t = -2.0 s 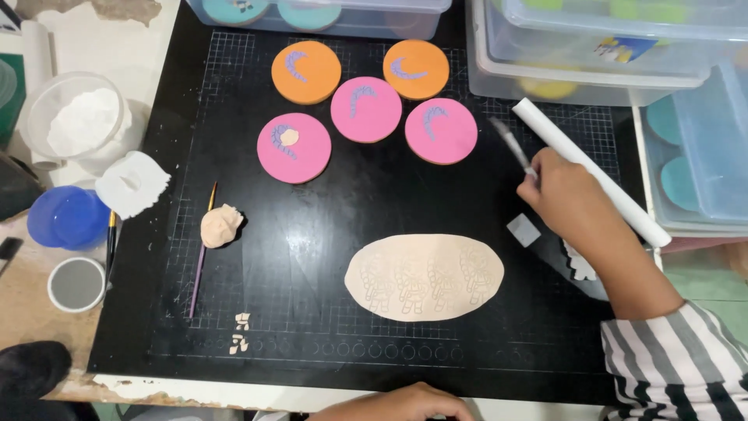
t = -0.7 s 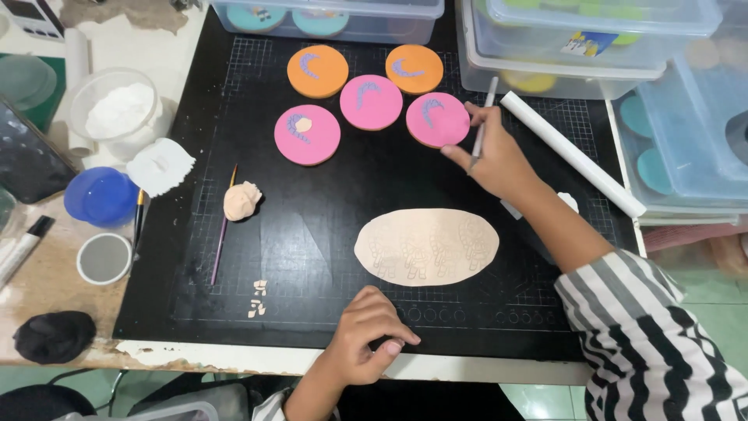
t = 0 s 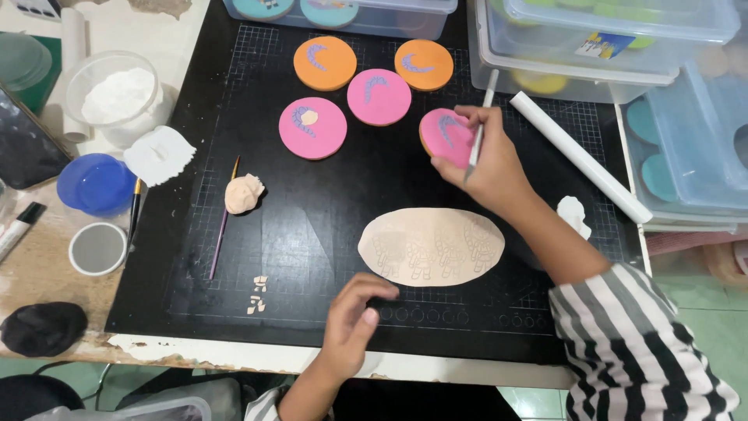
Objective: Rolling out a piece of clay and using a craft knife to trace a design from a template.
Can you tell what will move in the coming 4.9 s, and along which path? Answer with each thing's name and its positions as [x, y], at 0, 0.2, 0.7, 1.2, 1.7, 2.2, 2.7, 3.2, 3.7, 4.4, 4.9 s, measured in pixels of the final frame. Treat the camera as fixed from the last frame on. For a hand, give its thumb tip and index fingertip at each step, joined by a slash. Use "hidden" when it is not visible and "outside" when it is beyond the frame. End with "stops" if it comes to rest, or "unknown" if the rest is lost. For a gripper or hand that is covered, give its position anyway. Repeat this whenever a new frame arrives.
silver craft knife: [480, 129] [469, 260] [429, 317] [542, 179] [533, 199] [495, 182] [486, 183] [460, 344] [502, 185] [476, 219] [471, 225]
pink disc with purple braid: [448, 137] [432, 258] [358, 315] [325, 293] [336, 295] stops
left hand: [374, 312]/[396, 294] [362, 307]/[389, 259] [339, 329]/[320, 283] [357, 327]/[296, 264] [361, 331]/[307, 289] [409, 365]/[430, 362] [406, 353]/[412, 361] [444, 359]/[434, 337] [425, 377]/[421, 382] [426, 373]/[437, 373] [425, 369]/[436, 372]
right hand: [433, 166]/[467, 132] [428, 312]/[452, 274] [404, 362]/[408, 320] [537, 178]/[515, 177] [532, 187]/[510, 184] [486, 182]/[469, 193] [455, 197]/[466, 191] [475, 337]/[479, 339] [472, 198]/[481, 192] [447, 232]/[451, 189] [443, 236]/[443, 192]

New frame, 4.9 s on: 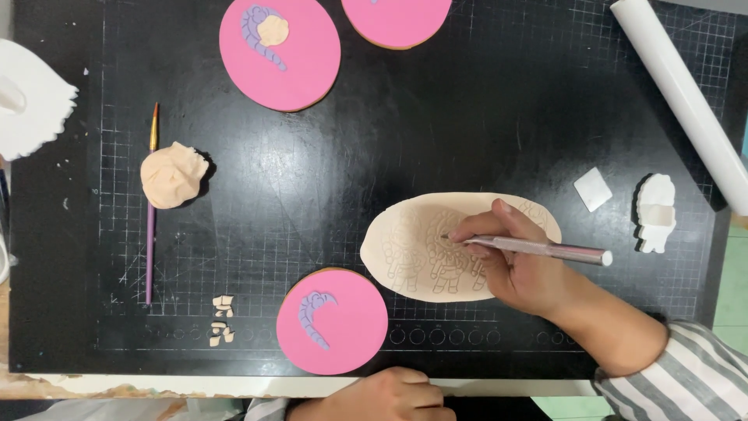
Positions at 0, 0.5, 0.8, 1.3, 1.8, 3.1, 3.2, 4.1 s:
silver craft knife: [526, 247] [518, 247] [517, 244] [521, 230] [521, 226] [526, 225] [526, 225] [530, 240]
right hand: [476, 244]/[494, 199] [471, 248]/[485, 201] [471, 246]/[483, 200] [472, 234]/[481, 197] [471, 234]/[486, 194] [470, 227]/[462, 221] [470, 227]/[463, 221] [475, 239]/[498, 220]

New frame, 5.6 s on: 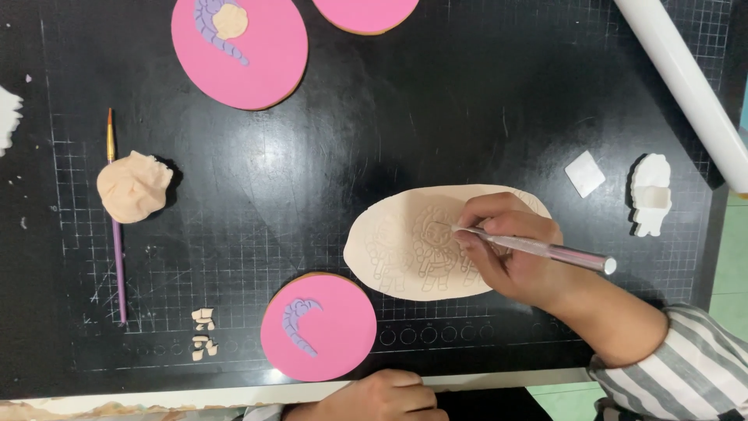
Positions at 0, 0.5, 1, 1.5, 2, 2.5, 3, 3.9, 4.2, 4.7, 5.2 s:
silver craft knife: [525, 246] [527, 240] [531, 240] [529, 244] [531, 248] [535, 254] [531, 254] [537, 264] [536, 266] [534, 271] [531, 262]
left hand: outside/[439, 414] outside/[440, 415] outside/[435, 417] outside/[437, 417] outside/[436, 418] outside/[434, 418] outside outside outside stops
right hand: [462, 237]/[480, 241] [469, 237]/[483, 222] [476, 234]/[490, 216] [473, 238]/[490, 222] [467, 238]/[490, 255] [468, 239]/[495, 262] [500, 252]/[482, 230] [499, 256]/[511, 248] [496, 257]/[507, 249] [492, 263]/[501, 253] [493, 254]/[531, 223]

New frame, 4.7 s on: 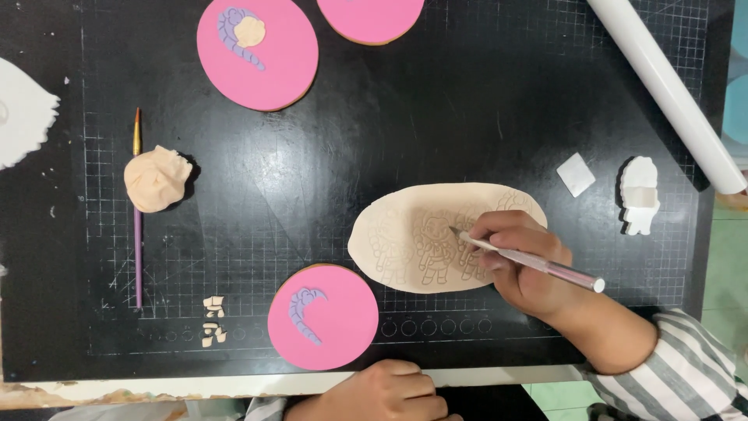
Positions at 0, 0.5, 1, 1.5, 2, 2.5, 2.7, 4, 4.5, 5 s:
silver craft knife: [527, 260] [524, 250] [526, 243] [525, 252] [525, 255] [524, 259] [525, 260] [527, 255] [526, 257] [526, 262]
right hand: [488, 254]/[496, 243] [489, 246]/[522, 210] [498, 243]/[531, 196] [491, 245]/[502, 219] [482, 256]/[503, 233] [482, 260]/[506, 243] [482, 259]/[507, 242] [483, 255]/[510, 232] [484, 258]/[508, 239] [481, 261]/[508, 247]

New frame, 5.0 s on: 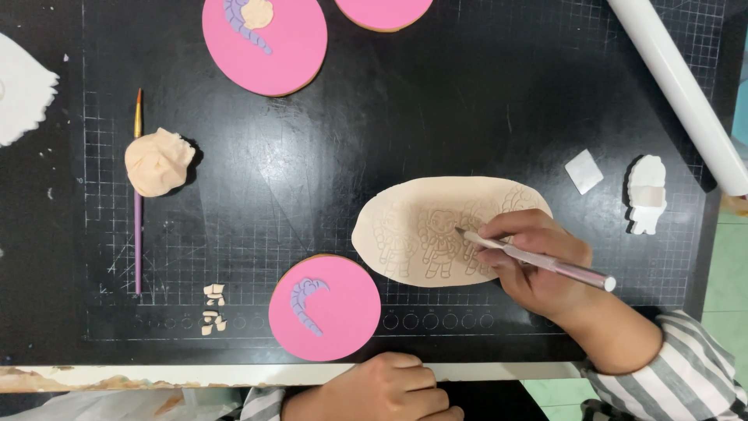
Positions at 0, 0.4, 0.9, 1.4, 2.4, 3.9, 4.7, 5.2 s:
silver craft knife: [534, 258] [535, 260] [542, 258] [541, 257] [541, 258] [531, 270] [524, 275] [521, 278]
right hand: [488, 256]/[517, 243] [502, 258]/[512, 242] [504, 254]/[517, 238] [506, 253]/[518, 236] [506, 253]/[517, 238] [495, 267]/[513, 254] [484, 275]/[504, 273] [478, 274]/[504, 275]

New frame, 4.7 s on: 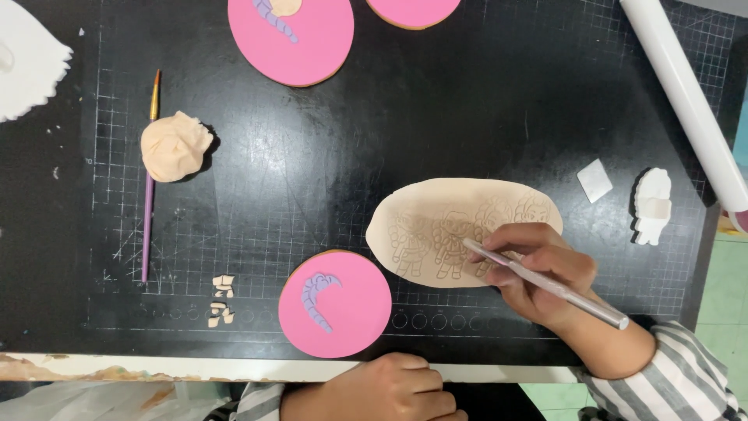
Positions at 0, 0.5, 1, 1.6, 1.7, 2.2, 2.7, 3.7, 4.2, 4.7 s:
silver craft knife: [539, 280] [535, 282] [534, 281] [531, 268] [531, 271] [531, 270] [525, 268] [532, 234] [538, 214] [541, 219]
right hand: [499, 278]/[517, 277] [492, 276]/[517, 279] [487, 276]/[510, 278] [484, 254]/[505, 251] [481, 252]/[508, 250] [481, 256]/[506, 248] [489, 262]/[497, 241] [488, 222]/[477, 219] [494, 215]/[530, 196] [499, 217]/[533, 204]

